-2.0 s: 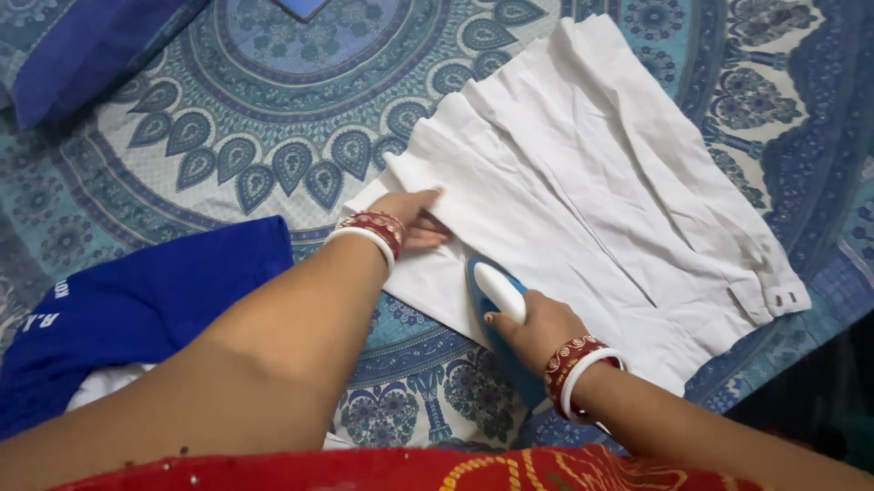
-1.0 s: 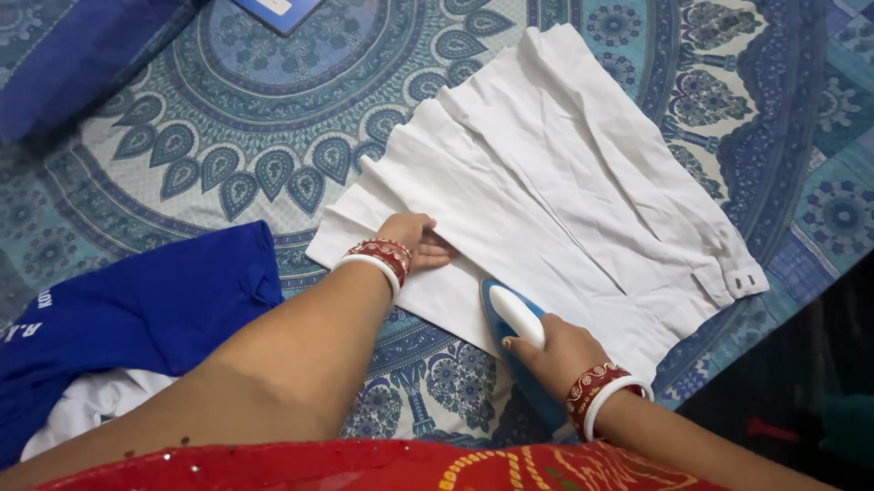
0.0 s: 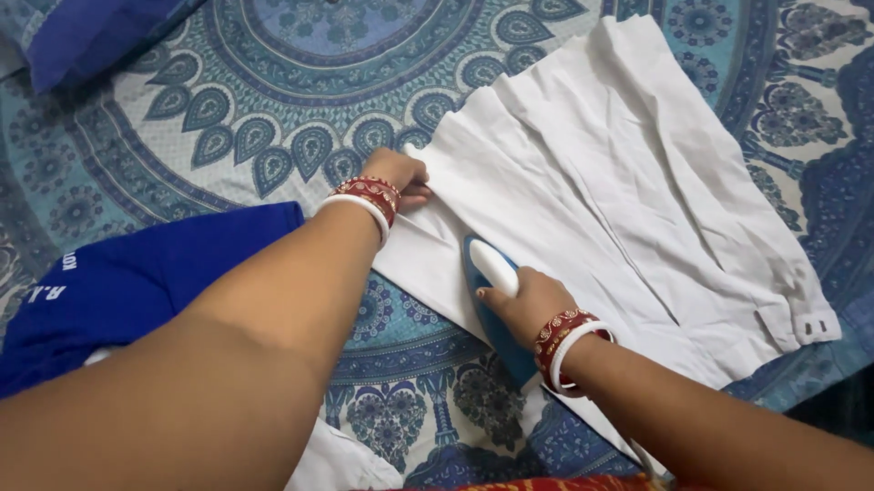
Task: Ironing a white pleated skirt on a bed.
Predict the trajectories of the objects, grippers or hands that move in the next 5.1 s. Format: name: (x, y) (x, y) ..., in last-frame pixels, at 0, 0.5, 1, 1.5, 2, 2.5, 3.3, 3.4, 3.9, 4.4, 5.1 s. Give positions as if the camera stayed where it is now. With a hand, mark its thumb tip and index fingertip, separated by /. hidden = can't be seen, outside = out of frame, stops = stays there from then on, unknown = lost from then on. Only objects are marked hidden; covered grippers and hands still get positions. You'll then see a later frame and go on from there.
blue and white iron: (500, 297) (501, 297) (475, 283) (463, 276) (444, 263) (415, 229) (453, 309) (441, 294) (412, 262) (534, 351) (680, 365)
white pleated skirt: (608, 225) (602, 213) (591, 212) (597, 214) (587, 215) (573, 202) (568, 235) (570, 235) (562, 232) (572, 232) (609, 255)
left hand: (425, 172)/(424, 175) (422, 151)/(415, 163) (415, 161)/(409, 162) (418, 164)/(417, 164) (421, 168)/(415, 160) (395, 147)/(395, 136) (371, 216)/(361, 211) (371, 214)/(361, 209) (366, 217)/(361, 210) (342, 199)/(337, 193) (531, 258)/(525, 272)
right hand: (480, 293)/(511, 296) (480, 287)/(509, 302) (454, 271)/(485, 281) (444, 263)/(472, 275) (422, 246)/(451, 260) (392, 209)/(423, 223) (433, 296)/(465, 302) (420, 281)/(452, 286) (390, 249)/(426, 248) (515, 342)/(553, 348) (663, 346)/(687, 367)

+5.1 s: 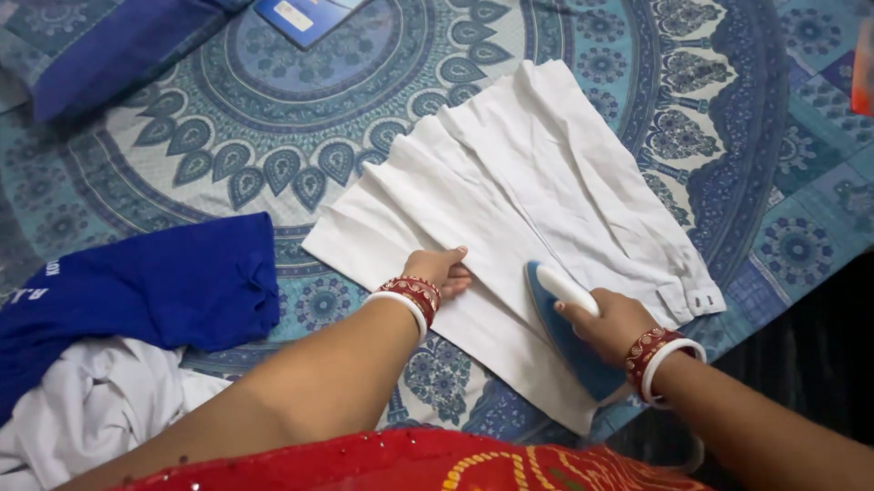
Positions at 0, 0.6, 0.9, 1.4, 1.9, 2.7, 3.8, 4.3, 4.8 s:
blue and white iron: (574, 322) (532, 278) (569, 315) (606, 351) (541, 287) (502, 262) (445, 215) (414, 188) (419, 194)
white pleated skirt: (519, 239) (525, 224) (516, 230) (528, 244) (532, 225) (558, 218) (543, 212) stops
left hand: (463, 249)/(461, 263) (460, 260)/(461, 271) (456, 268)/(463, 275) (485, 278)/(489, 279) (468, 275)/(465, 276) (413, 181)/(390, 173) (387, 174)/(382, 172) (343, 177)/(341, 171) (405, 287)/(322, 237)
right hand: (556, 305)/(582, 326) (512, 262)/(539, 281) (543, 290)/(573, 308) (585, 333)/(610, 340) (524, 271)/(545, 276) (486, 253)/(508, 255) (424, 197)/(453, 210) (392, 169)/(420, 183) (390, 175)/(423, 179)

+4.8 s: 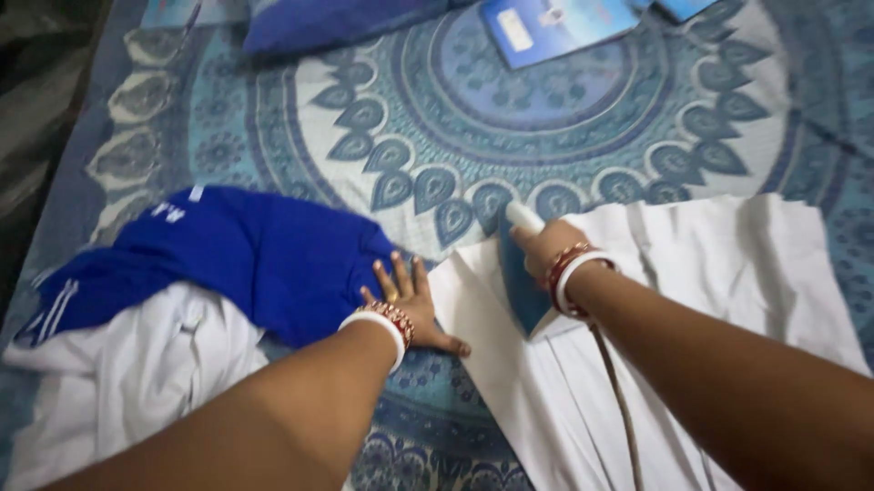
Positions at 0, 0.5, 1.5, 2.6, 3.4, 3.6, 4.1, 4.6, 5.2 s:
blue and white iron: (530, 265) (543, 284) (536, 278) (504, 280) (573, 319) (570, 312) (549, 276) (531, 265) outside
left hand: (467, 350)/(413, 254) (473, 350)/(415, 256) (473, 347)/(416, 254) (473, 331)/(413, 252) (485, 300)/(466, 267) (493, 292)/(472, 248) (501, 297)/(469, 234) (499, 314)/(466, 235) (536, 453)/(546, 376)
right hand: (511, 232)/(541, 250) (523, 258)/(551, 280) (516, 250)/(544, 272) (479, 257)/(506, 266) (554, 291)/(580, 315) (551, 283)/(574, 308) (530, 250)/(557, 273) (519, 245)/(535, 261) outside

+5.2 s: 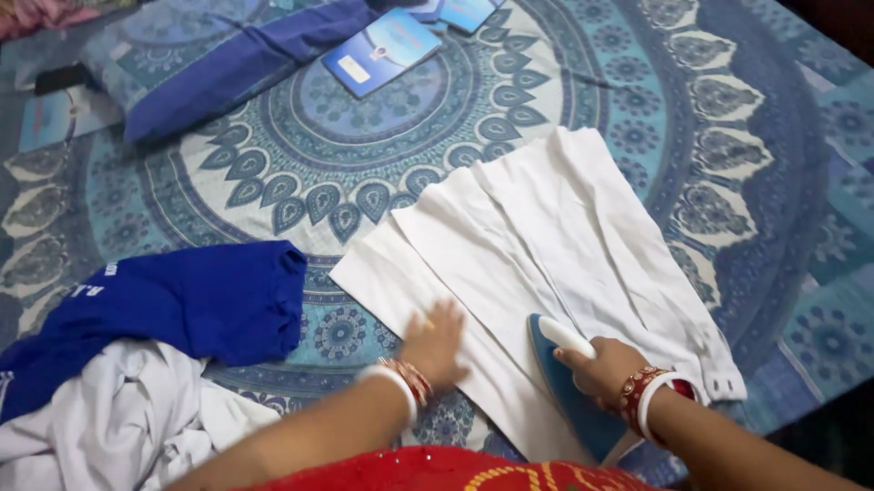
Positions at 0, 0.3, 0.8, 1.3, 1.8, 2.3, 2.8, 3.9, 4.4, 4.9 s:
blue and white iron: (578, 375) (594, 416) (583, 398) (596, 400) (594, 396) (587, 378) (561, 349) (567, 376) (557, 361) (539, 330)
white pleated skirt: (546, 280) (546, 280) (546, 280) (528, 270) (525, 271) (525, 273) (536, 283) (535, 298) stops
left hand: (466, 369)/(457, 308) (502, 489)/(513, 416) (510, 436)/(514, 407) (552, 317)/(564, 317) (556, 331)/(559, 328) (526, 305)/(535, 301) (490, 260)/(500, 259) (516, 304)/(515, 302) (510, 289)/(504, 280) (490, 271)/(483, 260)
right hand: (554, 351)/(582, 373) (575, 386)/(602, 408) (559, 374)/(585, 393) (588, 398)/(612, 414) (591, 404)/(615, 414) (580, 378)/(597, 389) (551, 337)/(572, 352) (554, 362)/(576, 387) (549, 352)/(571, 366) (528, 315)/(550, 331)

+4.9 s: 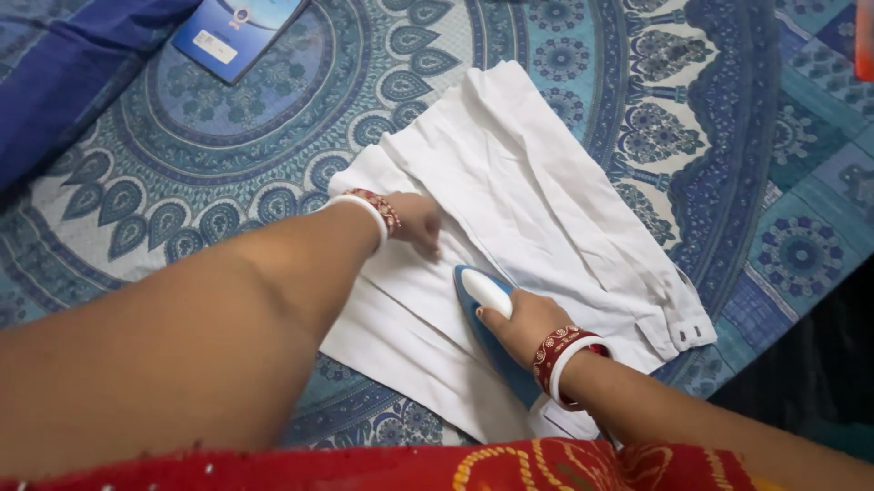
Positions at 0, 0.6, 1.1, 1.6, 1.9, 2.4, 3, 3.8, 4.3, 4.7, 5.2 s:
blue and white iron: (498, 321) (493, 336) (488, 331) (488, 330) (486, 329) (486, 328) (483, 329) (458, 294) (440, 275) (421, 261) (469, 293)
white pleated skirt: (498, 252) (497, 253) (487, 255) (492, 255) (488, 252) (488, 250) (474, 253) (490, 248) (498, 245) (489, 250) (486, 239)
left hand: (435, 254)/(426, 242) (378, 216)/(390, 205) (349, 181)/(342, 166) (346, 178)/(353, 171) (339, 191)/(349, 186) (340, 183)/(346, 180) (339, 191)/(353, 183) (353, 181)/(345, 185) (355, 170)/(350, 174) (356, 184)/(351, 186) (343, 176)/(342, 171)
right hand: (481, 311)/(513, 316) (477, 331)/(509, 333) (471, 326)/(502, 333) (471, 324)/(501, 329) (471, 324)/(503, 327) (470, 324)/(502, 330) (466, 326)/(500, 332) (438, 287)/(471, 295) (418, 263)/(451, 266) (397, 247)/(432, 252) (450, 286)/(481, 284)

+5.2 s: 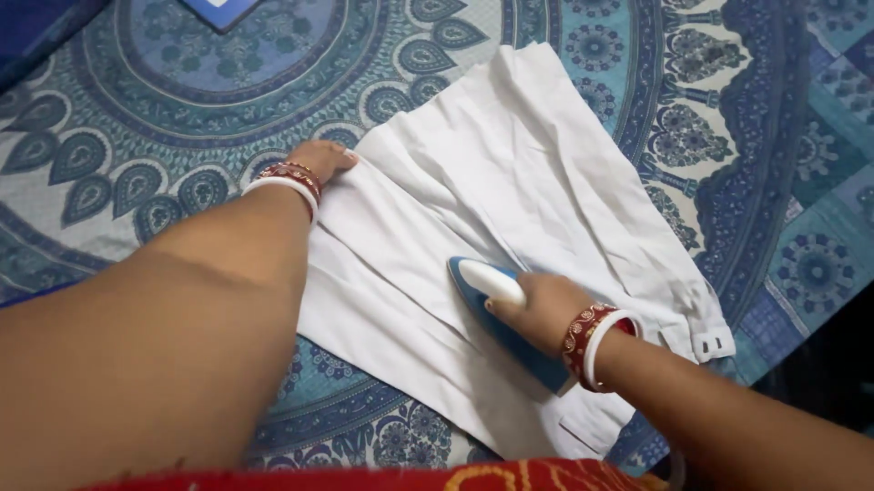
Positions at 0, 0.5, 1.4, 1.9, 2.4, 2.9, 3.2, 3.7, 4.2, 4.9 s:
blue and white iron: (507, 311) (439, 251) (434, 247) (433, 243) (429, 239) (421, 234) (430, 249) (404, 214) (457, 299) (484, 342)
white pleated skirt: (508, 245) (528, 263) (517, 239) (515, 238) (518, 248) (515, 260) (514, 249) (518, 251) (497, 259) (503, 272)
left hand: (352, 162)/(350, 155) (363, 170)/(361, 169) (389, 117)/(390, 114) (394, 128)/(402, 117) (387, 123)/(384, 115) (370, 172)/(372, 168) (370, 156)/(359, 161) (358, 141)/(362, 146) (350, 166)/(359, 148) (376, 227)/(388, 213)
right hand: (490, 303)/(516, 300) (418, 233)/(452, 240) (413, 232)/(446, 237) (410, 226)/(440, 232) (403, 221)/(434, 231) (395, 214)/(430, 234) (403, 229)/(437, 251) (377, 192)/(413, 206) (435, 280)/(469, 300) (460, 327)/(495, 343)

